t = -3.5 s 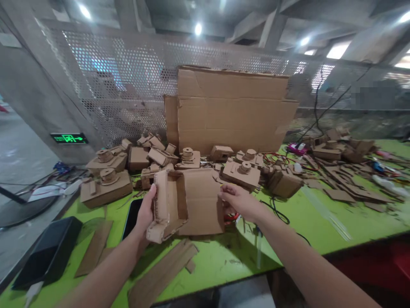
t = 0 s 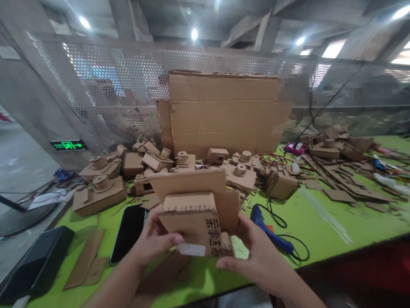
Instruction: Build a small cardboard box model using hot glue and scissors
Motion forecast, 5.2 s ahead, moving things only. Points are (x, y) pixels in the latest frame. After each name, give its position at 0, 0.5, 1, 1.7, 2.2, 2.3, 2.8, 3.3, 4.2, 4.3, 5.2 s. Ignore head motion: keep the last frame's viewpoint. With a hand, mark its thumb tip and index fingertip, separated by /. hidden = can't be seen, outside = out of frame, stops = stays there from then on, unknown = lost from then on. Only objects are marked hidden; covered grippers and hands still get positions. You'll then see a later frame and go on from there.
small cardboard box with printed text and white label: (192, 224) (189, 223) (188, 223) (211, 205) (201, 214) (202, 213) (207, 223) (208, 214) (183, 185) stops
flat cardboard panel: (214, 188) (211, 188) (210, 191) (187, 205) (194, 174) (194, 174) (183, 227) (238, 239) (192, 197) (191, 197) (195, 203)
blue hot glue gun: (268, 230) (268, 230) (268, 230) (268, 230) (268, 230) (268, 230) (268, 230) (268, 230) (280, 224) (250, 222) (213, 223)
left hand: (182, 236)/(177, 213) (176, 225)/(176, 201) (174, 214)/(172, 198) (172, 202)/(186, 202) (192, 210)/(192, 204) (193, 210)/(192, 206) (165, 196)/(181, 206) (187, 205)/(188, 203) (171, 192)/(171, 189) (172, 193)/(172, 189) (178, 198)/(179, 191)
right hand: (216, 259)/(217, 211) (212, 261)/(219, 217) (209, 253)/(217, 213) (231, 217)/(221, 210) (216, 226)/(217, 209) (216, 227)/(217, 209) (235, 215)/(227, 210) unknown

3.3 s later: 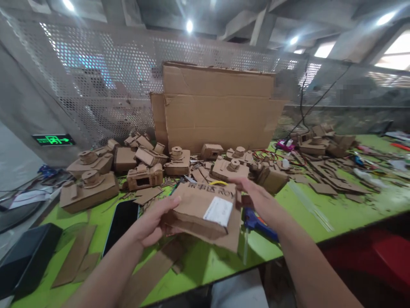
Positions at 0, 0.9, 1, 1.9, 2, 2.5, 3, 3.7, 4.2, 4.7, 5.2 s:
small cardboard box with printed text and white label: (202, 208) (177, 180) (177, 180) (178, 180) (178, 180) (180, 180) (180, 180) (182, 181) (198, 197) (207, 200) (187, 216)
flat cardboard panel: (231, 231) (186, 192) (185, 192) (189, 198) (189, 196) (188, 203) (195, 197) (191, 202) (200, 168) (214, 173) (204, 187)
blue hot glue gun: (258, 224) (270, 215) (242, 213) (206, 215) (207, 214) (222, 204) (205, 222) (239, 201) (266, 194) (280, 211) (274, 206)
left hand: (181, 200)/(183, 198) (165, 187)/(165, 184) (166, 188)/(166, 185) (172, 193)/(173, 186) (172, 193)/(173, 186) (173, 193)/(175, 187) (175, 193)/(176, 186) (175, 194)/(175, 187) (179, 209)/(179, 194) (181, 200)/(177, 190) (175, 202)/(172, 195)

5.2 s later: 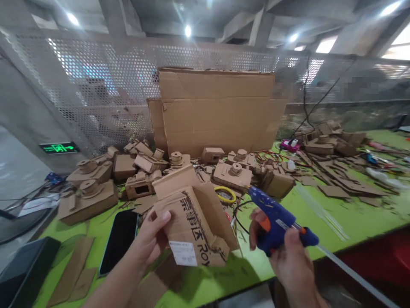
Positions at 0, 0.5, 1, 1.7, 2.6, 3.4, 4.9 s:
small cardboard box with printed text and white label: (186, 228) (189, 232) (183, 225) (174, 212) (169, 197) (169, 195) (189, 212)
flat cardboard panel: (204, 196) (193, 187) (196, 187) (193, 185) (192, 187) (193, 184) (178, 189)
blue hot glue gun: (279, 222) (249, 222) (246, 230) (257, 235) (236, 227) (220, 239) (273, 234)
left hand: (173, 214)/(171, 204) (179, 223)/(175, 203) (170, 216)/(165, 195) (160, 205)/(156, 192) (154, 195)/(161, 187) (152, 195)/(159, 186) (186, 222)/(169, 204)
right hand: (287, 230)/(258, 224) (241, 225)/(241, 239) (242, 234)/(246, 250) (253, 240)/(265, 265) (229, 233)/(232, 243) (215, 242)/(222, 253) (271, 238)/(252, 238)

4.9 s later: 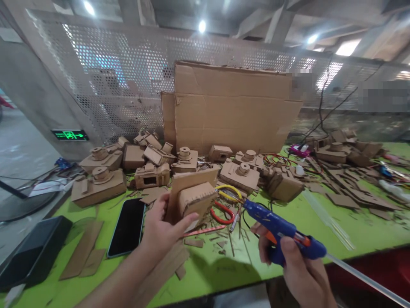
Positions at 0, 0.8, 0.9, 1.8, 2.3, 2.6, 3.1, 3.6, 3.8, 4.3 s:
small cardboard box with printed text and white label: (196, 204) (194, 221) (194, 220) (196, 219) (195, 215) (185, 207) (177, 201) (166, 183) (170, 183) (174, 184)
flat cardboard panel: (187, 181) (210, 201) (210, 200) (208, 200) (195, 178) (205, 188) (199, 189) (184, 187) (188, 189) (193, 189)
blue hot glue gun: (282, 233) (254, 233) (256, 227) (258, 221) (281, 220) (264, 215) (252, 237) (252, 243) (256, 254) (321, 241)
left hand: (193, 213)/(177, 195) (193, 232)/(195, 204) (192, 232)/(194, 204) (194, 231)/(195, 205) (188, 212)/(178, 194) (167, 184)/(174, 185) (161, 182)/(169, 181) (149, 178)/(162, 177) (152, 178)/(162, 175) (159, 177)/(167, 173)
right hand: (279, 236)/(259, 235) (240, 237)/(253, 255) (244, 232)/(255, 249) (247, 226)/(260, 248) (270, 220)/(262, 237) (255, 220)/(258, 217) (267, 248)/(252, 229) (268, 248)/(253, 233) (282, 265)/(258, 244) (318, 248)/(312, 234)

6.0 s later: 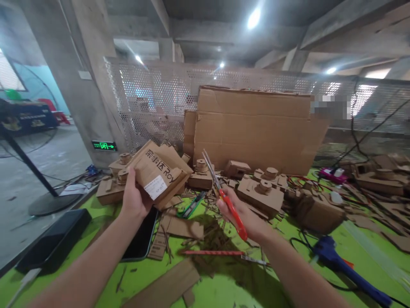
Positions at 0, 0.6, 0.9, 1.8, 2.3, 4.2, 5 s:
small cardboard box with printed text and white label: (157, 174) (164, 176) (165, 177) (168, 181) (173, 184) (185, 197) (184, 196)
flat cardboard panel: (177, 164) (179, 156) (180, 155) (182, 155) (184, 155) stops
scissors with red and yellow handles: (223, 195) (214, 206) (214, 203) (219, 205) stops
left hand: (134, 168)/(148, 163) (145, 170)/(152, 164) (155, 174)/(150, 165) (160, 176)/(155, 171) (165, 180)/(158, 170) (180, 195)/(171, 180) (178, 192)/(172, 175)
right hand: (213, 204)/(217, 200) (207, 209)/(214, 207) (212, 211)/(216, 209) (213, 206)/(223, 206) (217, 207)/(220, 203) (222, 213)/(223, 178) (218, 217)/(214, 188)

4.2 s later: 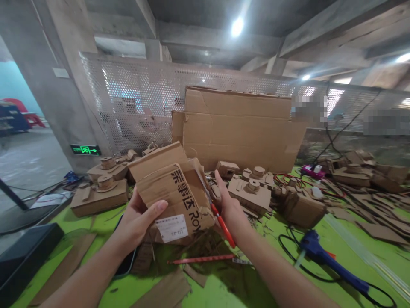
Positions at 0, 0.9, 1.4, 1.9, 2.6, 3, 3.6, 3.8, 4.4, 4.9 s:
small cardboard box with printed text and white label: (172, 204) (170, 203) (173, 204) (172, 210) (191, 188) (162, 179) (164, 181) stops
flat cardboard panel: (173, 157) (172, 158) (172, 161) (176, 169) (217, 176) (192, 157) (193, 156) (194, 156) (197, 157) (197, 156)
scissors with red and yellow handles: (213, 208) (211, 209) (213, 209) (221, 202) (234, 192) (223, 190) (214, 205) stops
left hand: (165, 201)/(156, 185) (163, 199)/(157, 179) (166, 199)/(162, 184) (167, 200)/(164, 181) (170, 191)/(172, 195) (158, 187)/(154, 178) (155, 188)/(148, 178) (156, 188)/(149, 177) (159, 190)/(153, 179) (160, 190)/(153, 179)
right hand: (212, 217)/(212, 181) (208, 221)/(203, 191) (208, 215)/(202, 209) unknown

